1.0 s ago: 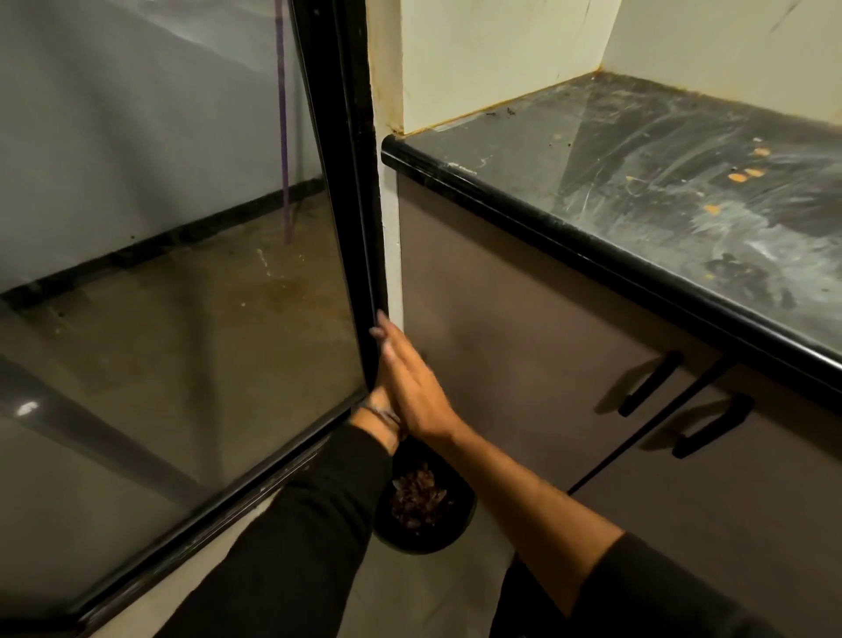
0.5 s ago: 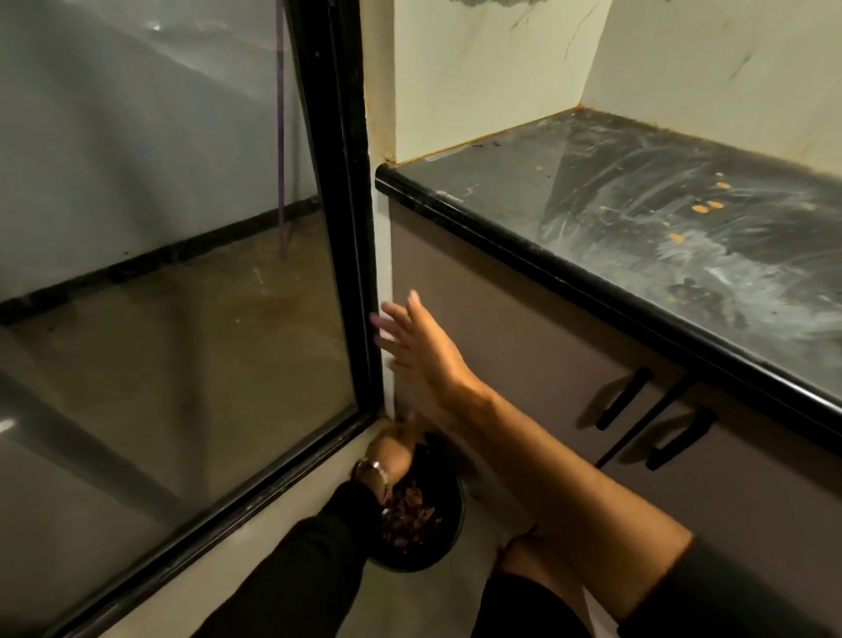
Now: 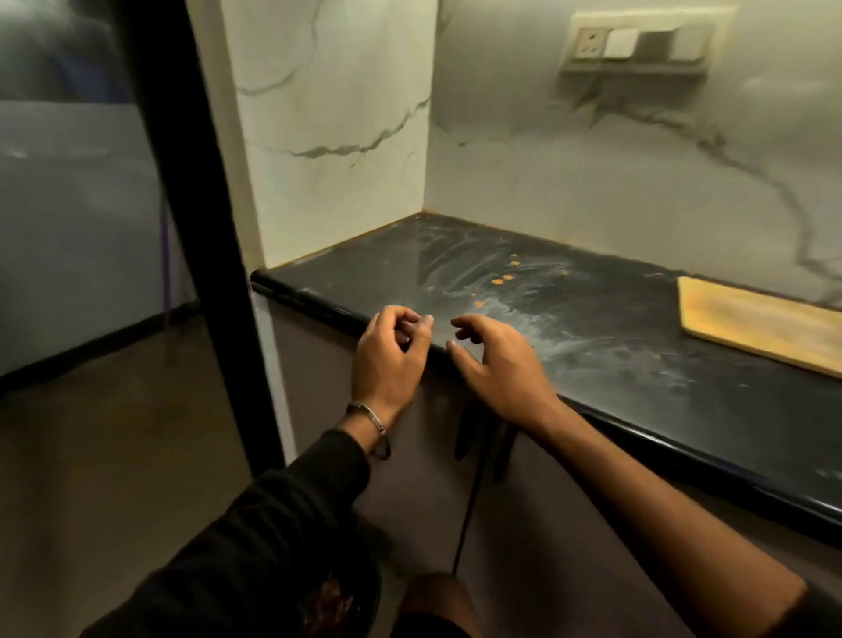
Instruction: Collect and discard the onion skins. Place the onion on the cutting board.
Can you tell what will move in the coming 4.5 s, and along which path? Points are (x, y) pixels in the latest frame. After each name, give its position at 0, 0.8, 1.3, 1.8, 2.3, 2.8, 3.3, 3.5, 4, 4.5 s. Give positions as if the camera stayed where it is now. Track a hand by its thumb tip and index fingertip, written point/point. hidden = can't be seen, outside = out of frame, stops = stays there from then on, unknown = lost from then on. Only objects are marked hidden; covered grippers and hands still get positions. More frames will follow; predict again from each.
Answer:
wooden cutting board: (770, 325) (770, 325) (814, 336) (807, 340) (839, 379) outside outside stops
left hand: (427, 318)/(416, 325) (820, 306)/(769, 280) (767, 301)/(717, 290) (738, 292)/(692, 286) (741, 319)/(685, 306) (747, 362)/(702, 346) outside outside outside outside
right hand: (449, 345)/(454, 323) outside outside outside outside outside outside outside outside outside

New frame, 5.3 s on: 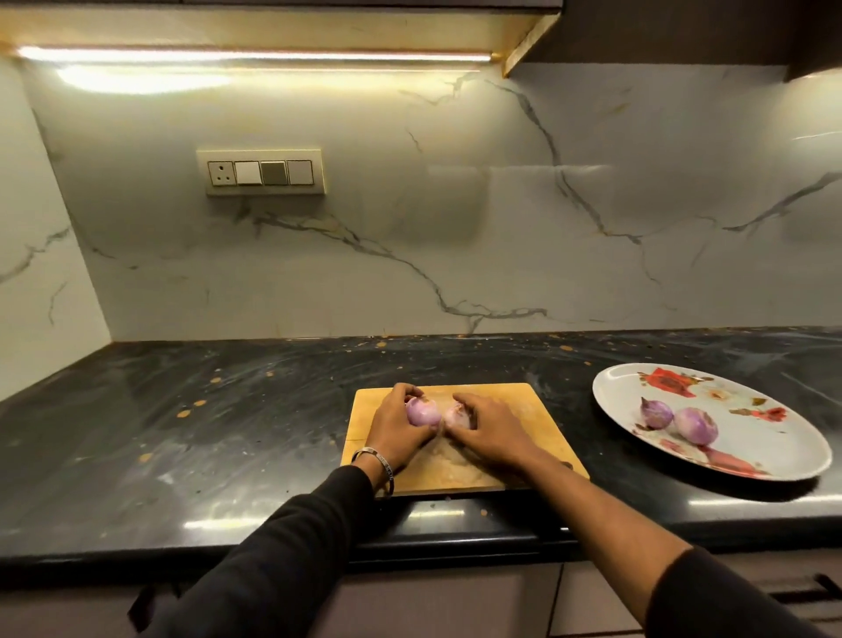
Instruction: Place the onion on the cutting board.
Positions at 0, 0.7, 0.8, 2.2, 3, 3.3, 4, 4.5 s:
small purple onion: (657, 414) (657, 414) (657, 414) hidden (660, 415) (603, 391) (429, 427) (433, 425)
peeled purple onion: (695, 426) (695, 426) (695, 426) hidden (695, 424) (645, 391) (474, 436) (469, 426)
left hand: (441, 429)/(426, 395) (440, 426)/(430, 387) (439, 424)/(431, 388) (614, 402)/(594, 366) (664, 421)/(670, 401) (626, 408)/(603, 375) (439, 443)/(436, 413) (441, 445)/(433, 414)
right hand: (447, 420)/(455, 389) (453, 428)/(462, 387) (451, 420)/(462, 381) (632, 404)/(640, 365) (686, 438)/(694, 399) (629, 409)/(643, 374) (468, 455)/(476, 420) (458, 448)/(474, 412)

